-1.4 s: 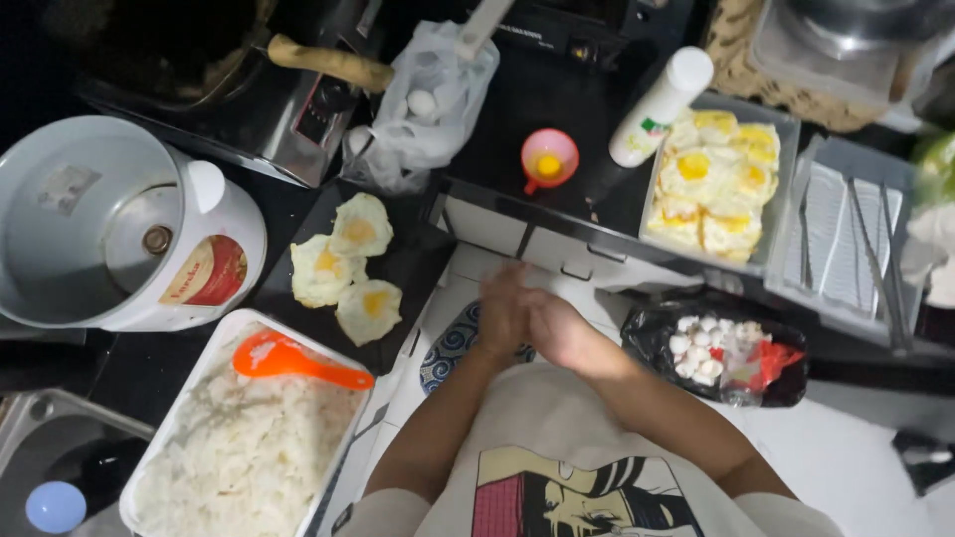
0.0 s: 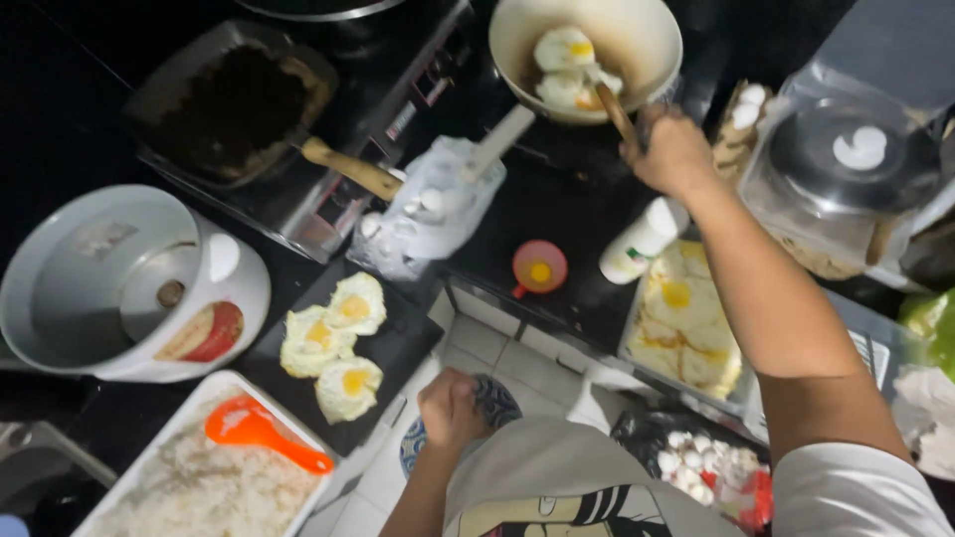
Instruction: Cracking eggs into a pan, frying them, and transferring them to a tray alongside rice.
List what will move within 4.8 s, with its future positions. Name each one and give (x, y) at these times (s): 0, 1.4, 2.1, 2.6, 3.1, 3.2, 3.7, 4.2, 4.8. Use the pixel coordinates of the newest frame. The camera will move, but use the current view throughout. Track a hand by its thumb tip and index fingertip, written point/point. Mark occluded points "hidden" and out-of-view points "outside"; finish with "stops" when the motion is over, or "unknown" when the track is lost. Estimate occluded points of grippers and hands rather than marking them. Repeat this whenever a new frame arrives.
wooden-handled cream spatula: (610, 101) (681, 29) (615, 62) (624, 69) (653, 92) (659, 90) (664, 80) (659, 85) (636, 91)
fried egg with round yellow yolk: (564, 49) (564, 49) (540, 43) (548, 34) (586, 50) (587, 47) (594, 38) (590, 43) (571, 45)
left hand: (458, 379)/(474, 392) (432, 355)/(459, 339) (431, 379)/(452, 359) (423, 376)/(446, 358) (435, 368)/(451, 352) (437, 369)/(452, 356) (438, 373)/(444, 360) (455, 369)/(459, 353) (454, 373)/(459, 358)
right hand: (623, 148)/(645, 126) (748, 35)/(755, 32) (666, 63)/(667, 60) (688, 84)/(687, 87) (730, 130)/(729, 126) (730, 123)/(731, 125) (735, 109)/(734, 119) (727, 114)/(727, 120) (702, 124)/(702, 130)

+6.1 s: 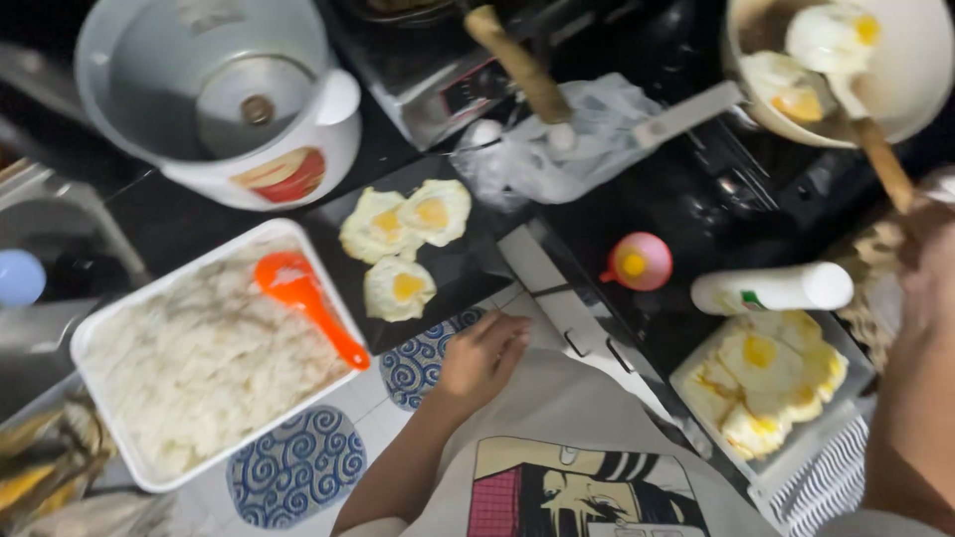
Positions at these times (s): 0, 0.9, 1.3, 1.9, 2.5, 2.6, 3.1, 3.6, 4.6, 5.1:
wooden-handled cream spatula: hidden (861, 134) (863, 133) (877, 133) (878, 145) (875, 145) (864, 148) (876, 153) (797, 469) (780, 470)
fried egg with round yellow yolk: hidden (832, 47) (834, 47) (843, 49) (847, 62) (848, 60) (841, 66) (821, 170) (781, 381) (725, 381)
left hand: (527, 335)/(532, 325) (526, 330)/(531, 315) (524, 329)/(531, 314) (522, 329)/(528, 315) (517, 331)/(525, 317) (514, 332)/(521, 318) (498, 343)/(509, 329) (561, 376)/(571, 362) (631, 442)/(644, 421) (615, 431)/(625, 409)

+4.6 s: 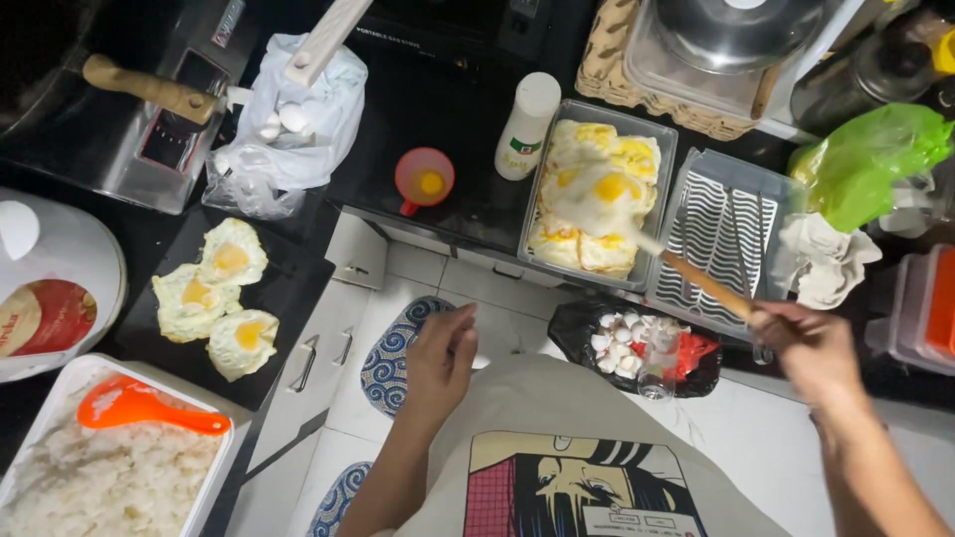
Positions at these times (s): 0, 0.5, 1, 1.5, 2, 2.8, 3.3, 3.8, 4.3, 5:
wooden-handled cream spatula: (667, 257) (662, 266) outside outside outside outside outside outside outside outside
fried egg with round yellow yolk: (600, 197) (570, 227) stops
left hand: (469, 335)/(472, 310) (456, 334)/(459, 311) (371, 331)/(380, 307) (302, 345)/(309, 321) (300, 338)/(308, 310) (311, 348)/(311, 322) (318, 353)/(318, 328) (358, 306)/(363, 285) (430, 227)/(410, 211) (414, 212)/(419, 212)
right hand: (756, 319)/(753, 304) (755, 331)/(754, 322) (788, 50)/(791, 4) outside outside outside outside outside outside outside

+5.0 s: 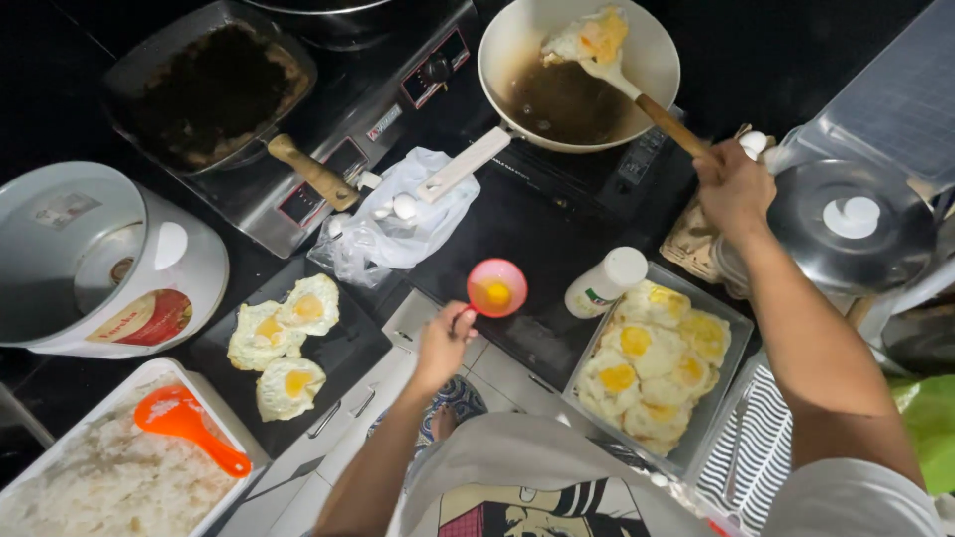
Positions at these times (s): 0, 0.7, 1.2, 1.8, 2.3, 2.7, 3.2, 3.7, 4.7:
wooden-handled cream spatula: (643, 101) (668, 105) (676, 115) (673, 117) (673, 121) (672, 123) (671, 119) (672, 114) (662, 109)
fried egg with smeared orange yolk: (588, 37) (623, 30) (641, 33) (638, 31) (636, 40) (635, 40) (634, 37) (635, 34) (622, 31)
small red plastic cup: (497, 288) (522, 60) (549, 63) (566, 2) outside outside outside outside outside
left hand: (471, 311)/(475, 311) (497, 54)/(494, 71) (540, 47)/(537, 48) (566, 25)/(568, 35) (568, 24)/(575, 32) (568, 23)/(578, 29) (581, 15)/(584, 23) (582, 1)/(586, 2) outside
right hand: (698, 161)/(712, 154) (723, 176)/(735, 176) (717, 192)/(737, 195) (711, 191)/(729, 194) (712, 196)/(729, 199) (707, 193)/(725, 196) (708, 191)/(724, 193) (705, 186)/(724, 188) (704, 176)/(719, 179)

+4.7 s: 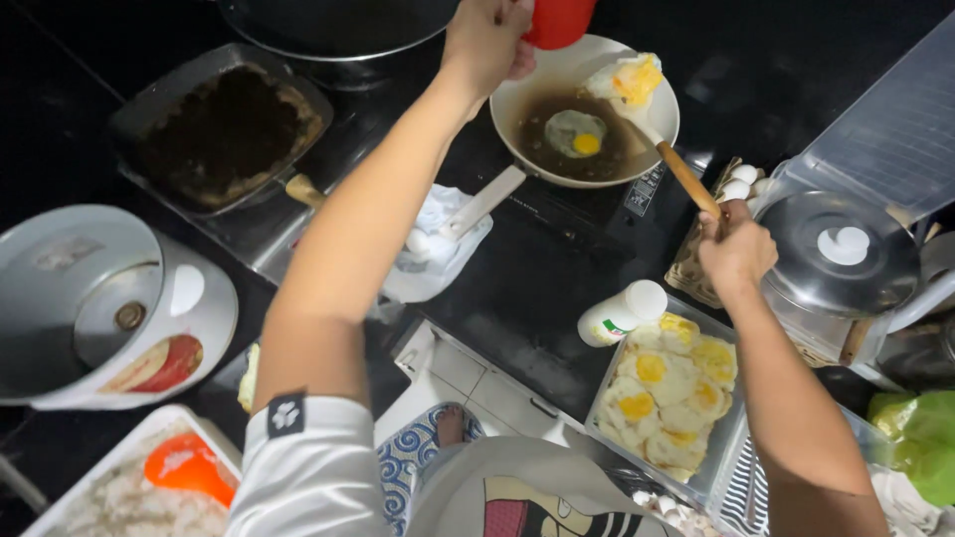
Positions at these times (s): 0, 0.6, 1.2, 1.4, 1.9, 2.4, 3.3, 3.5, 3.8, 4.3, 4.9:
wooden-handled cream spatula: (666, 151) (632, 138) (635, 142) (637, 149) (643, 164) (645, 167) (638, 167) (639, 165) (641, 162) (655, 173) (779, 504)
fried egg with smeared orange yolk: (627, 79) (586, 83) (589, 86) (589, 97) (597, 106) (595, 105) (586, 110) (589, 108) (592, 105) (659, 249) (727, 398)
small red plastic cup: (558, 18) (557, 271) (535, 315) (545, 326) (538, 338) stops
left hand: (526, 1)/(525, 34) (511, 282)/(512, 295) (518, 333)/(517, 340) (525, 343)/(522, 352) (512, 349)/(511, 349) (462, 395)/(459, 367) (434, 420)/(440, 400) (437, 420)/(442, 401) (439, 420)/(444, 402) (442, 427)/(450, 409) (464, 388)/(469, 376)
right hand: (709, 214)/(723, 217) (686, 185)/(691, 189) (686, 192)/(691, 191) (692, 197)/(698, 203) (697, 218)/(703, 222) (698, 222)/(706, 226) (690, 215)/(700, 215) (690, 219)/(703, 215) (689, 222)/(706, 217) (711, 235)/(718, 239) outside

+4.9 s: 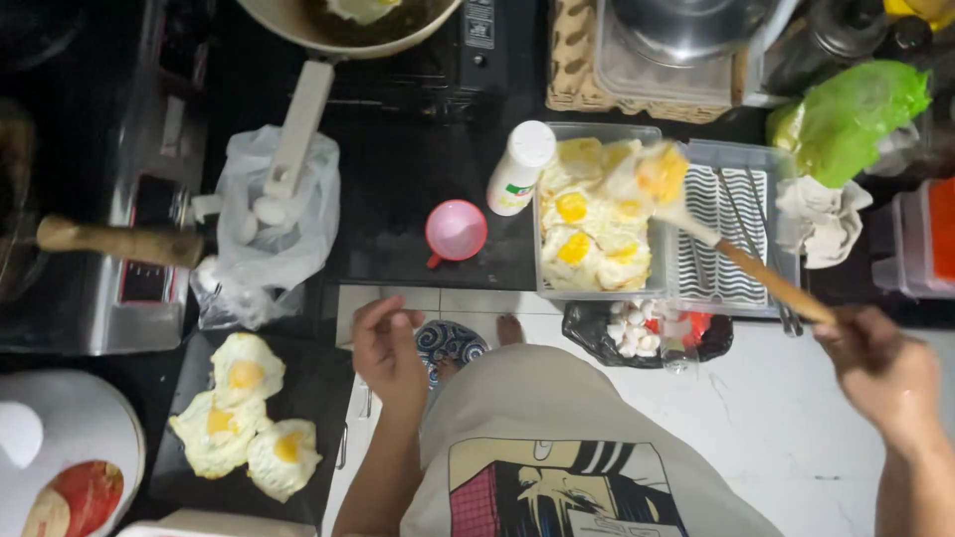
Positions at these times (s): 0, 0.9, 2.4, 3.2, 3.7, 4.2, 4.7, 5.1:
wooden-handled cream spatula: (722, 246) (722, 298) (721, 234) stops
fried egg with smeared orange yolk: (648, 178) (622, 252) (626, 235) stops
small red plastic cup: (455, 230) (455, 230) (455, 230) (455, 230) (455, 230) (450, 234) (418, 237) (414, 239)
whole white egg: hidden hidden hidden (287, 175) (420, 227) (500, 240) (474, 226) (476, 214)
left hand: (398, 317)/(398, 302) (466, 300)/(472, 289) (336, 237)/(296, 221) (333, 260)/(313, 250) (355, 266)/(328, 250) (454, 245)/(430, 217) (416, 231)/(402, 215) (403, 234)/(390, 218)
right hand: (821, 325)/(833, 314) (851, 345)/(848, 354) (367, 218)/(347, 213) (283, 190)/(288, 163) (422, 234)/(425, 213) (496, 250)/(510, 230) (472, 237)/(476, 219) (475, 229)/(480, 210)

